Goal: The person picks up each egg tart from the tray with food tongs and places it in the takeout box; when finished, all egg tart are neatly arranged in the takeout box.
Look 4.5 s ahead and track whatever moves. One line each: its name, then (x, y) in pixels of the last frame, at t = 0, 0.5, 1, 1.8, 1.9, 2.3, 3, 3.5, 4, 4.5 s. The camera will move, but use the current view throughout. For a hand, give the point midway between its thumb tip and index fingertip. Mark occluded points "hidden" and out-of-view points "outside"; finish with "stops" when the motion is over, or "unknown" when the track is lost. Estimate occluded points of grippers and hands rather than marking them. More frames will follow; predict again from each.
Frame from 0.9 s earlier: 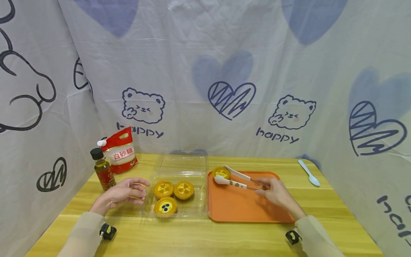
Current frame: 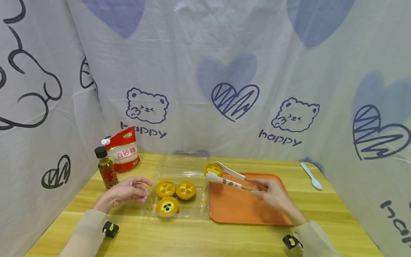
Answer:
white-tipped food tongs: (238, 181) (230, 184) (224, 192) (218, 194) (218, 194) (220, 194) (221, 191) (221, 192) (225, 190) (227, 187)
egg tart with yellow fruit topping: (213, 171) (205, 177) (198, 191) (194, 203) stops
right hand: (244, 183) (239, 185) (232, 189) (227, 187) (227, 188) (229, 187) (230, 185) (230, 185) (234, 186) (236, 186)

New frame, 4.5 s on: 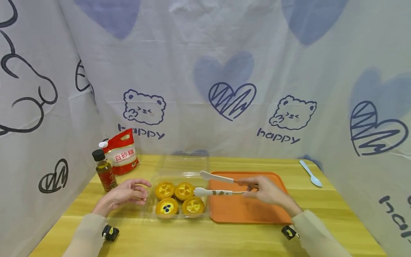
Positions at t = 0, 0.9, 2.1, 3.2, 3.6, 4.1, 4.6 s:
white-tipped food tongs: (227, 186) (249, 180) (272, 184) (291, 185) (297, 188) (302, 188) (302, 193)
right hand: (236, 185) (256, 182) (277, 190) (295, 193) (300, 195) stops

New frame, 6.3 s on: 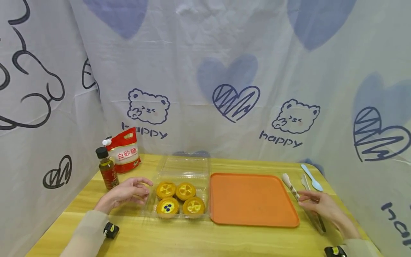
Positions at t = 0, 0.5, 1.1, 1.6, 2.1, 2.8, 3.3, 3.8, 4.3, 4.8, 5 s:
clear plastic takeout box: (180, 189) (180, 189) (180, 189) (180, 189) (181, 188) (181, 183) (181, 180) (181, 179) (181, 183) (180, 190) (180, 190)
left hand: (152, 185) (154, 182) (157, 173) (159, 166) (162, 165) (160, 161) (159, 160) (158, 159) (157, 163) (153, 171) (154, 170)
right hand: (291, 193) (264, 188) (239, 186) (220, 177) (210, 171) (210, 163) (210, 161) (209, 162) (209, 165) (209, 168) (208, 172)

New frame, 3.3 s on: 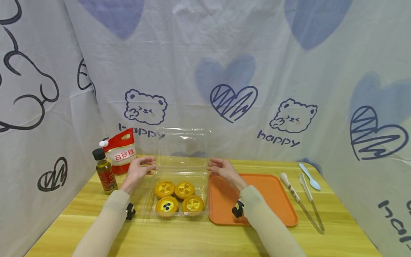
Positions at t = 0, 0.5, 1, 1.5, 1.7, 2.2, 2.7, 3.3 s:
clear plastic takeout box: (180, 181) (179, 180) (179, 184) (179, 191) stops
left hand: (157, 161) (156, 160) (155, 164) (151, 172) (152, 171) (152, 179) (149, 187) (150, 190)
right hand: (208, 162) (208, 162) (207, 165) (207, 168) (206, 172) (207, 180) (208, 191) (207, 192)

